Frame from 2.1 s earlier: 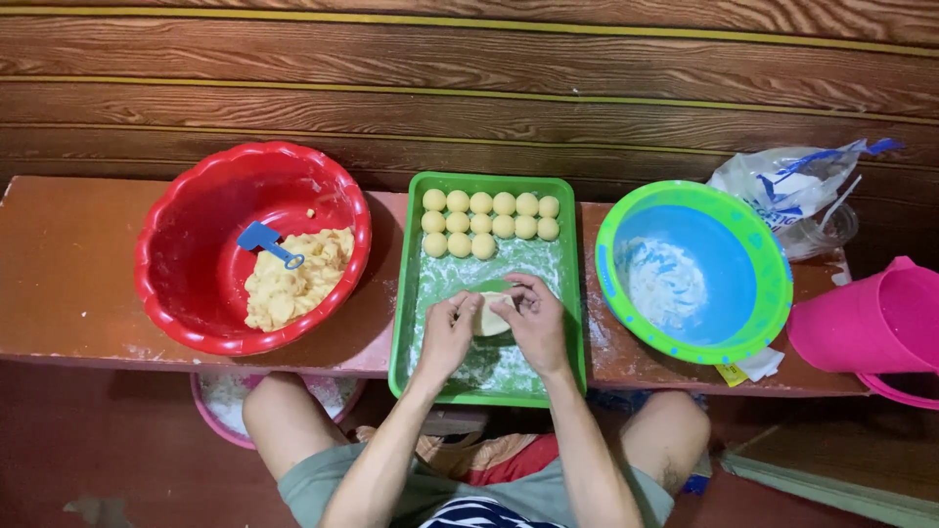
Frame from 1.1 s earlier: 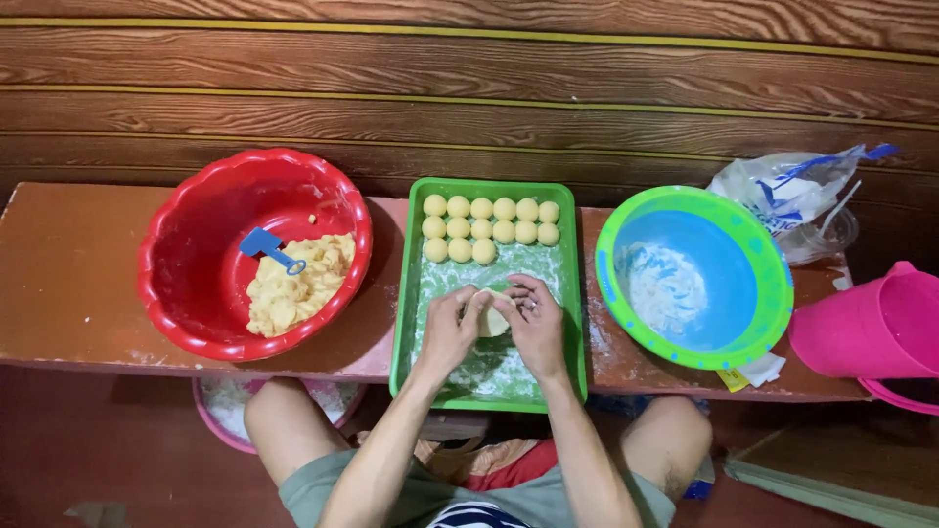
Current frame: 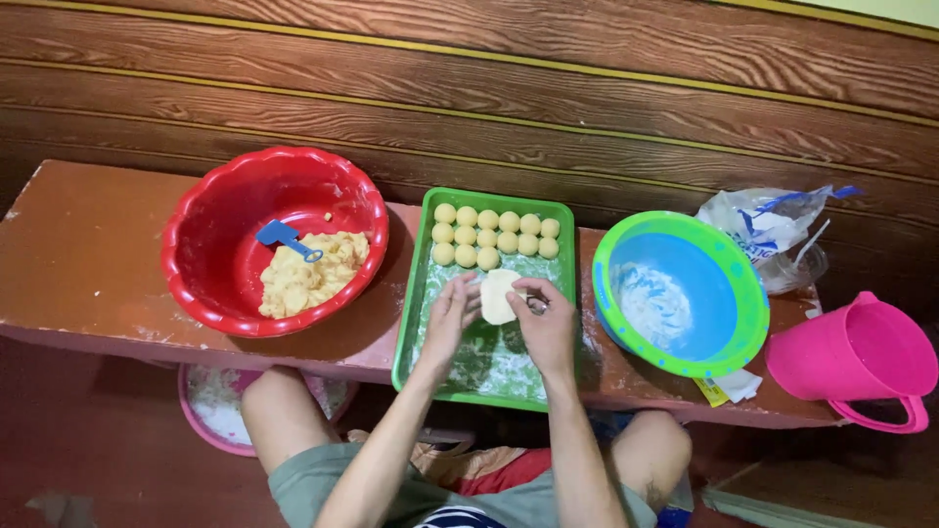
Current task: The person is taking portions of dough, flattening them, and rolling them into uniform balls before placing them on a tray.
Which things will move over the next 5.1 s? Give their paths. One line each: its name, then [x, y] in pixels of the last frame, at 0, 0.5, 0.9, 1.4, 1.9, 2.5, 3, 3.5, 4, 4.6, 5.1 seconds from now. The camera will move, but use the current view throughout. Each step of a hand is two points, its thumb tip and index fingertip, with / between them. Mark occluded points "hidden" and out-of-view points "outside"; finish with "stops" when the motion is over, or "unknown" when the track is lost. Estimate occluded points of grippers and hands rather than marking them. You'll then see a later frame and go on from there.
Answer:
small piece of pale yellow dough: [499, 296] [473, 304] [466, 313] [468, 316] [479, 318] [469, 315] [472, 319] [470, 317] [479, 319] [480, 326] [476, 327]
left hand: [459, 281]/[477, 274] [409, 283]/[471, 262] [414, 282]/[475, 268] [418, 283]/[478, 267] [421, 284]/[487, 267] [420, 278]/[471, 259] [434, 281]/[490, 271] [429, 279]/[488, 267] [433, 282]/[501, 274] [450, 283]/[509, 281] [453, 283]/[511, 287]
right hand: [510, 297]/[515, 282] [467, 345]/[472, 324] [464, 339]/[467, 335] [460, 323]/[509, 295] [457, 317]/[482, 311] [503, 315]/[492, 303] [474, 312]/[482, 304] [463, 330]/[482, 302] [482, 324]/[492, 307] [497, 307]/[491, 312] [485, 301]/[487, 310]

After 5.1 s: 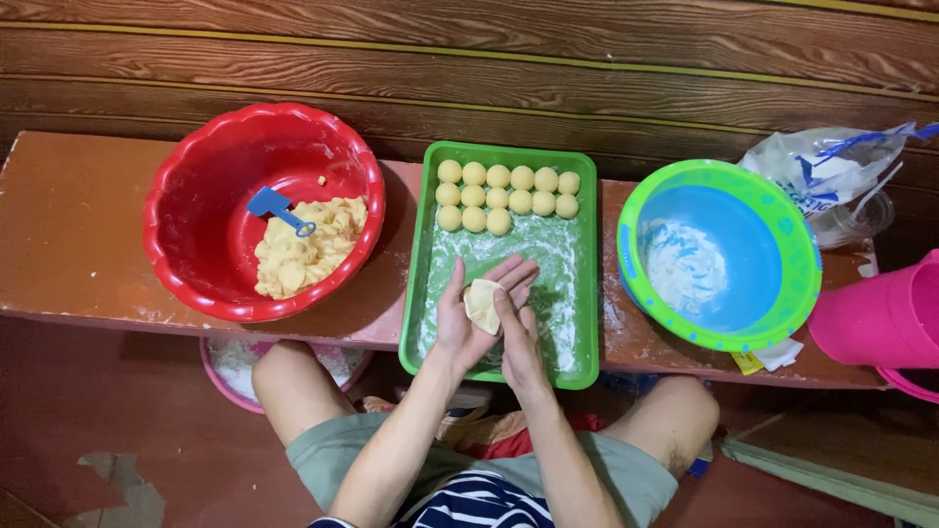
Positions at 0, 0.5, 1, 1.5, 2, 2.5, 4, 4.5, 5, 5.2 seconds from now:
left hand: [455, 256]/[520, 257] [454, 255]/[520, 258] [452, 259]/[520, 260] [508, 245]/[567, 272] [440, 249]/[523, 254] [436, 250]/[516, 239] [428, 246]/[495, 233] [454, 249]/[518, 244] [451, 249]/[516, 244] [426, 244]/[498, 236]
right hand: [490, 279]/[493, 283] [482, 300]/[487, 292] [487, 296]/[483, 290] [507, 279]/[503, 271] [473, 299]/[492, 285] [459, 307]/[528, 283] [470, 310]/[496, 275] [476, 306]/[493, 285] [481, 307]/[504, 290] [504, 303]/[485, 284]

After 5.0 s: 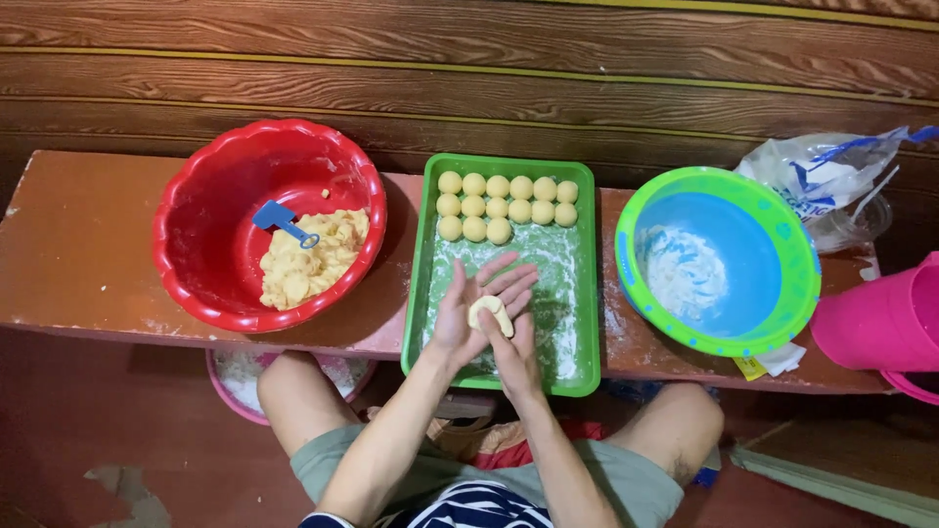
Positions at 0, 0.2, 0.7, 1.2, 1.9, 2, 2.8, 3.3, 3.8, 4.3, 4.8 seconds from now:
left hand: [452, 259]/[516, 253] [427, 254]/[498, 245] [442, 259]/[509, 252] [452, 258]/[521, 255] [457, 258]/[522, 256] [454, 258]/[521, 255] [448, 259]/[518, 255] [457, 258]/[528, 254] [442, 257]/[516, 254] stops
right hand: [482, 315]/[505, 298] [505, 311]/[486, 293] [487, 307]/[486, 285] [480, 310]/[500, 289] [492, 312]/[500, 297] [483, 309]/[496, 293] [479, 306]/[477, 290] [487, 297]/[492, 282] [478, 306]/[485, 287] [458, 316]/[496, 290] [479, 303]/[490, 286]

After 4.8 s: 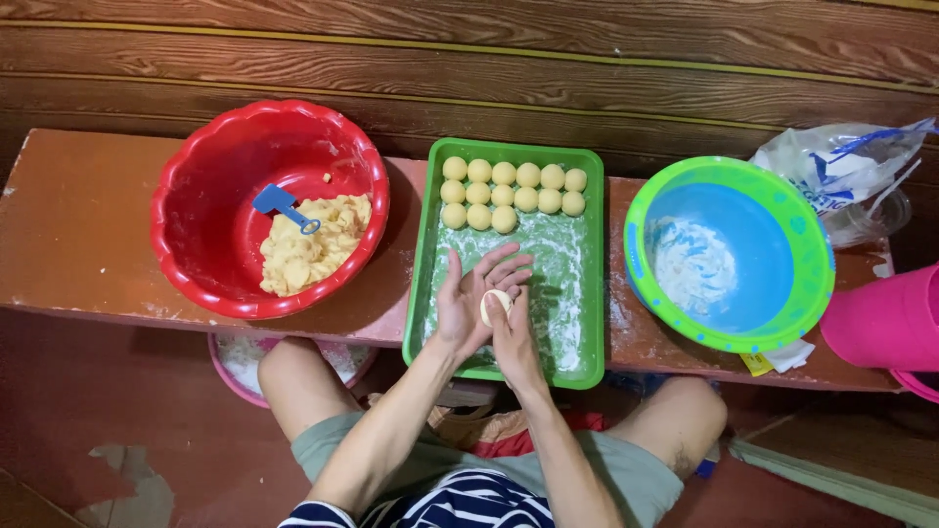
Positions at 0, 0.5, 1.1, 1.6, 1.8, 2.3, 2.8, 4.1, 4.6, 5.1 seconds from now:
small piece of pale yellow dough: [494, 307] [505, 305] [496, 313] [504, 326] [502, 321] [505, 313] [499, 331] [489, 352] [492, 348] [488, 337]
left hand: [445, 249]/[517, 242] [484, 256]/[528, 247] [499, 274]/[508, 243] [507, 287]/[508, 252] [505, 283]/[507, 251] [475, 277]/[513, 259] [452, 280]/[540, 272] [465, 290]/[548, 290] [449, 278]/[547, 286] [447, 281]/[519, 271]
right hand: [483, 292]/[495, 275] [491, 300]/[514, 274] [500, 310]/[503, 265] [492, 340]/[497, 284] [490, 324]/[492, 280] [484, 304]/[490, 295] [492, 328]/[492, 311] [463, 312]/[481, 316] [484, 338]/[474, 338] [468, 346]/[486, 306]

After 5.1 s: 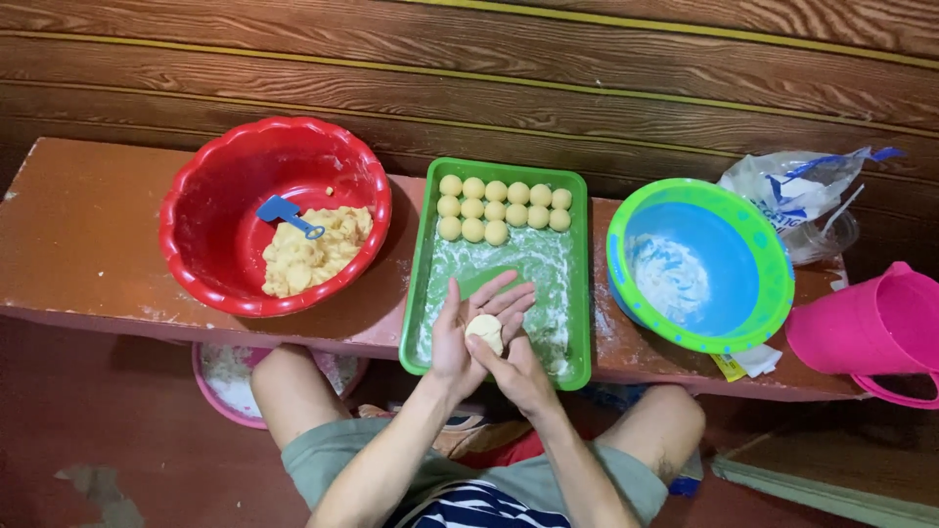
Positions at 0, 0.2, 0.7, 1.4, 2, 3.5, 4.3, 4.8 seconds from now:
small piece of pale yellow dough: [484, 333] [484, 333] [483, 343] [482, 338] [486, 336] hidden hidden [516, 330]
left hand: [448, 278]/[514, 272] [454, 277]/[515, 272] [453, 283]/[517, 279] [453, 283]/[506, 280] [445, 287]/[513, 279] [471, 305]/[488, 267] [479, 302]/[496, 247] [488, 308]/[494, 253]
right hand: [465, 340]/[481, 306] [477, 340]/[484, 309] [477, 345]/[475, 332] [467, 358]/[480, 320] [459, 365]/[469, 328] [544, 331]/[544, 252] [531, 332]/[526, 264] [547, 324]/[546, 269]

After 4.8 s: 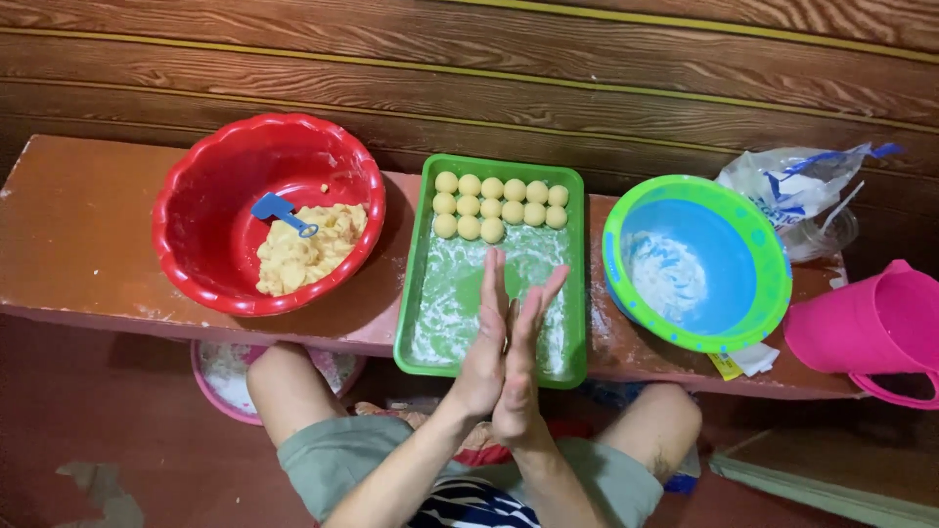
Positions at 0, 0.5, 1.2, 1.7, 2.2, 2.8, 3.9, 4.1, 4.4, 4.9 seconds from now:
small piece of pale yellow dough: [509, 334] [508, 344] hidden hidden hidden hidden [492, 359] [492, 356] [492, 352] [493, 374]
left hand: [480, 313]/[487, 257] [491, 313]/[486, 260] [489, 315]/[494, 260] [487, 324]/[496, 269] [483, 327]/[489, 266] [463, 305]/[463, 255] [471, 322]/[469, 268] [468, 336]/[465, 278] [475, 329]/[479, 272] [470, 335]/[474, 281]
right hand: [541, 329]/[539, 273] [524, 376]/[549, 290] [528, 370]/[555, 283] [532, 358]/[544, 265] [517, 342]/[532, 254] [507, 358]/[524, 273] [521, 380]/[535, 285] [510, 352]/[522, 272] [507, 382]/[519, 292] [517, 353]/[519, 271]

